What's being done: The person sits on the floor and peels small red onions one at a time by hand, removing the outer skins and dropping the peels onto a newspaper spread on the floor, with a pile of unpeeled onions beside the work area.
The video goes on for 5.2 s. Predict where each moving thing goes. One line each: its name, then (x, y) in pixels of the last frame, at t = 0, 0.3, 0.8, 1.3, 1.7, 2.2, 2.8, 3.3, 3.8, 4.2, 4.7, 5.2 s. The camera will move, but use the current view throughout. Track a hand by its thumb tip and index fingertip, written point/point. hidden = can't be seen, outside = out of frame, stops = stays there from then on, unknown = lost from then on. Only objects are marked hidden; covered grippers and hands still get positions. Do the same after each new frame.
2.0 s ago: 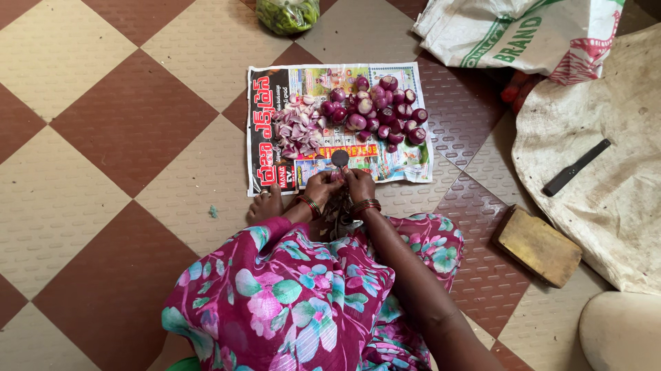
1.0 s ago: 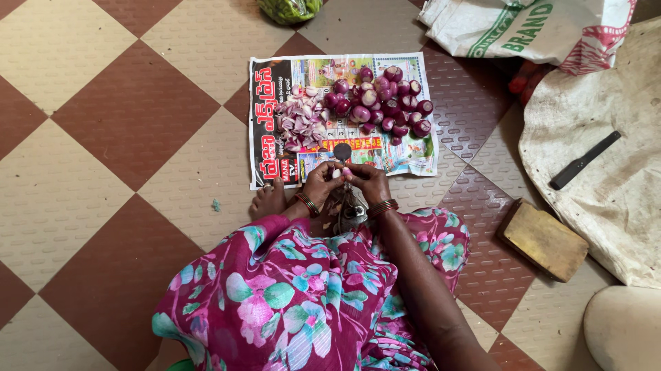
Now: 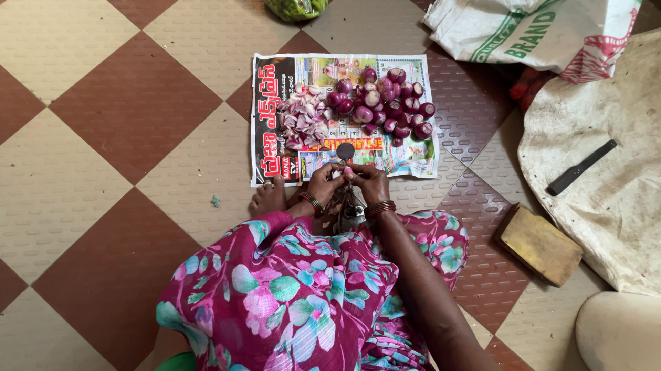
right hand: (345, 170)/(347, 162) (347, 162)/(345, 161) (347, 154)/(343, 153) (350, 166)/(346, 162) (349, 169)/(348, 161) (349, 166)/(347, 162) (345, 163)/(345, 159) (346, 155)/(343, 155) (350, 159)/(345, 156) (350, 167)/(350, 160) (348, 170)/(350, 162) (345, 165)/(346, 157)

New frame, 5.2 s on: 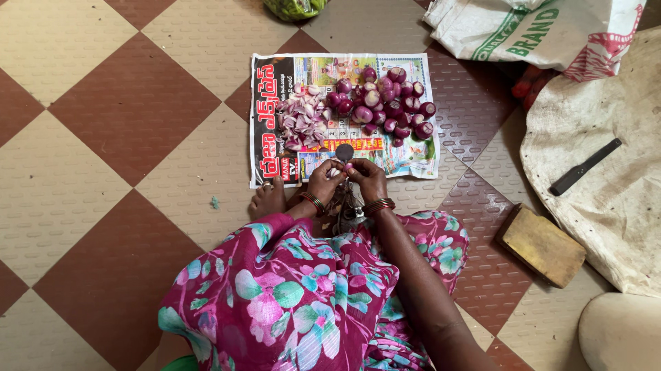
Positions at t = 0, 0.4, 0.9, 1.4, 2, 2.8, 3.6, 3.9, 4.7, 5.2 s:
right hand: (345, 165)/(346, 157) (347, 162)/(345, 160) (347, 159)/(346, 158) (349, 162)/(345, 165) (344, 161)/(341, 160) (349, 166)/(348, 165) (342, 168)/(343, 172) (344, 158)/(342, 156) (349, 160)/(348, 157) (350, 162)/(350, 161)

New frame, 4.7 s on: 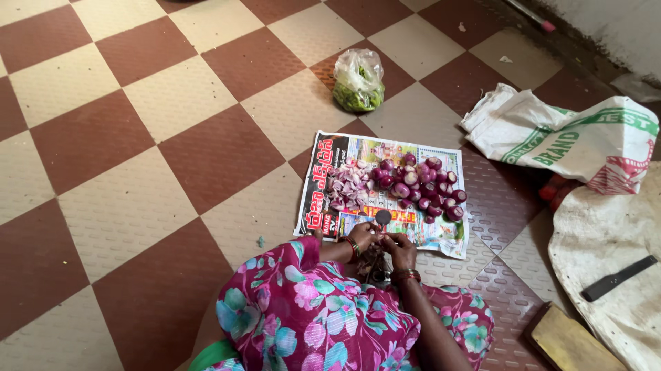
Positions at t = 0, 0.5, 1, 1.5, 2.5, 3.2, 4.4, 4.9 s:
small peeled red onion: (379, 234) (378, 235) (378, 239) (373, 241) (373, 236) (373, 235) (351, 165) hidden
left hand: (394, 228)/(390, 226) (390, 229)/(386, 225) (388, 228)/(387, 227) (388, 240)/(386, 229) (388, 231)/(387, 221) (387, 231)/(387, 222) (363, 157)/(353, 158) (359, 159)/(362, 139)
right hand: (382, 228)/(380, 225) (382, 230)/(381, 229) (380, 224)/(377, 227) (377, 235)/(376, 227) (378, 226)/(375, 222) (375, 226)/(371, 222) (396, 224)/(396, 220) (432, 195)/(429, 189)

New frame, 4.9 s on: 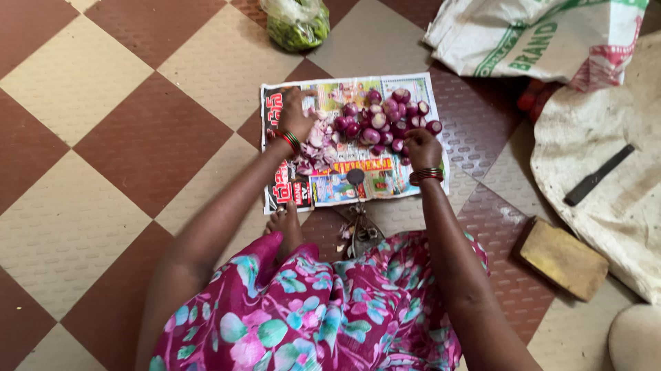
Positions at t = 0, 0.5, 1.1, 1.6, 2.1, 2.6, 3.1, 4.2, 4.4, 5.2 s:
small dark red onion: (378, 148) (378, 151) (369, 205) (361, 194) (359, 192) (356, 193) (359, 194) (357, 201) (360, 196) (358, 192)
left hand: (319, 110)/(316, 86) (345, 188)/(338, 172) (367, 196)/(368, 192) (364, 196)/(361, 185) (361, 193)/(359, 183) (360, 184)/(360, 179) (365, 195)/(360, 185) (362, 189)/(362, 187) (361, 191)/(360, 187) (362, 184)/(362, 183)
right hand: (405, 132)/(402, 127) (371, 147)/(379, 140) (369, 204)/(368, 197) (358, 195)/(358, 184) (356, 188)/(355, 181) (353, 177)/(349, 183) (360, 189)/(358, 187) (354, 188)/(355, 194) (357, 187)/(356, 186) (355, 183)/(354, 184)

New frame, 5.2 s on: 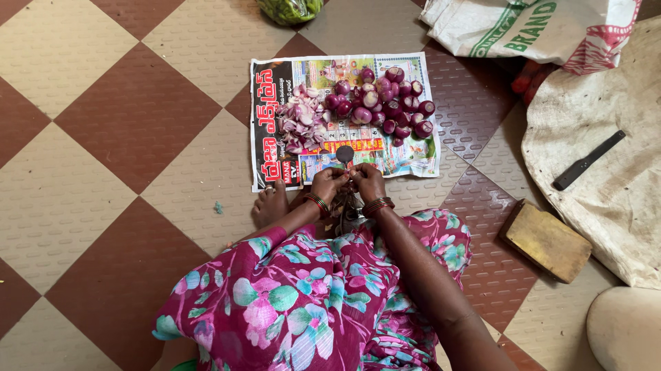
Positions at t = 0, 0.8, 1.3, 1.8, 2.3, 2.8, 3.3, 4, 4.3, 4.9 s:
small dark red onion: (349, 173) (348, 174) (348, 174) (346, 183) (306, 114) hidden hidden hidden hidden hidden
red onion piece: hidden hidden hidden hidden hidden (298, 112) (352, 178) (349, 172) (348, 179) (350, 174)
left hand: (353, 165)/(353, 165) (354, 167)/(352, 163) (351, 164)/(352, 164) (347, 165)/(352, 167) (314, 101)/(317, 102) (306, 110)/(308, 110) (352, 175)/(351, 169) (355, 165)/(356, 164) (353, 170)/(355, 169) (354, 174)/(352, 166)
right hand: (346, 164)/(345, 165) (348, 168)/(347, 167) (345, 163)/(345, 165) (349, 171)/(350, 174) (358, 160)/(359, 161) (363, 162)/(362, 155) (350, 177)/(350, 167) (348, 166)/(347, 163) (346, 169)/(348, 171) (352, 171)/(352, 164)

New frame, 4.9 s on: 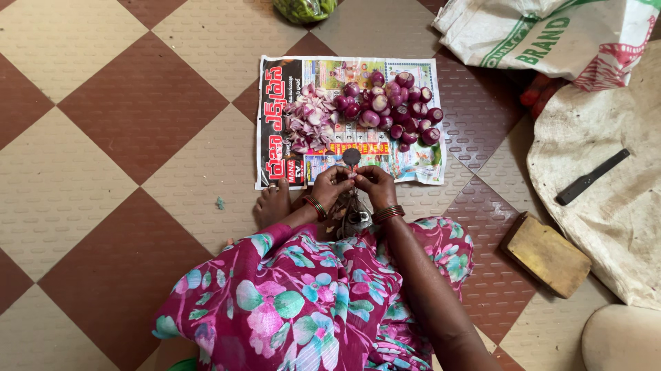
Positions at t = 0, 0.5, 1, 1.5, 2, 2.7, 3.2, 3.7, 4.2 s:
red onion piece: (353, 176) (350, 174) (349, 179) (352, 177) (350, 175) (349, 173) (351, 180) (352, 181) (325, 157)
left hand: (357, 177)/(355, 169) (358, 171)/(356, 166) (355, 174)/(357, 170) (356, 175)/(355, 167) (356, 176)/(354, 168) (357, 170)/(356, 167) (358, 170)/(359, 170) (355, 171)/(357, 166) (332, 137)/(335, 140)
right hand: (355, 174)/(356, 167) (351, 169)/(351, 163) (349, 170)/(348, 167) (352, 174)/(352, 167) (351, 173)/(353, 165) (349, 168)/(350, 167) (349, 166)/(349, 169) (350, 172)/(351, 169) (397, 140)/(406, 137)

